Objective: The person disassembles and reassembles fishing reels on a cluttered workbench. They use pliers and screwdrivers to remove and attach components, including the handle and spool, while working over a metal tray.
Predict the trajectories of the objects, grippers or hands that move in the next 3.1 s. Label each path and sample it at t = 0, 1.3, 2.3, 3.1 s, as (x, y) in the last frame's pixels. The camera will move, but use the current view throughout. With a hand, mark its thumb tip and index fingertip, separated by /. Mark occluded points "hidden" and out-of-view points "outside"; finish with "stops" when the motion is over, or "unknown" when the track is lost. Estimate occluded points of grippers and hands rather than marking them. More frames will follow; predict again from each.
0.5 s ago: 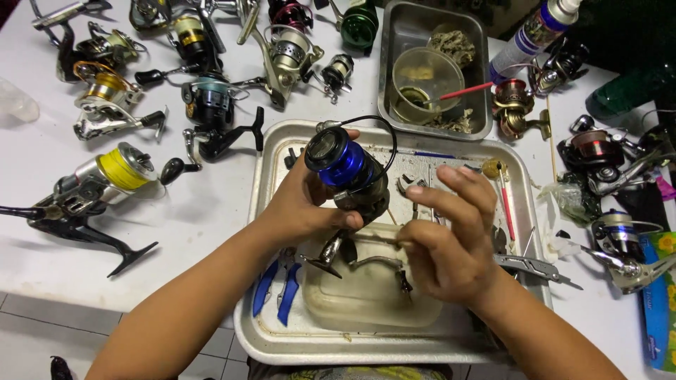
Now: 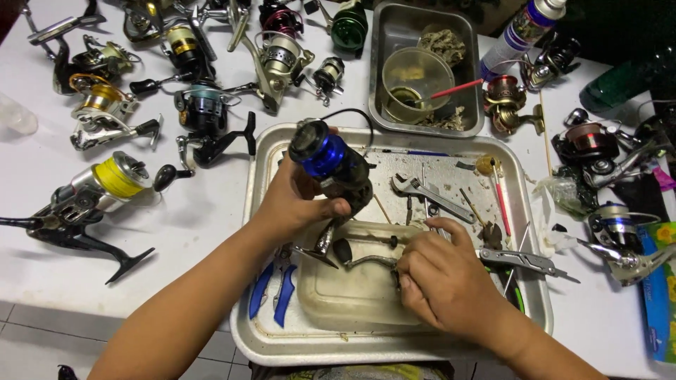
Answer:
spinning reel with blue spool: (335, 172) (379, 229) (363, 301) (356, 302)
left hand: (347, 207)/(333, 135) (376, 280)/(372, 202) (315, 271)/(336, 237) (319, 263)/(341, 247)
right hand: (406, 273)/(405, 276) (467, 252)/(447, 233) (414, 332)/(409, 321) outside/(401, 306)

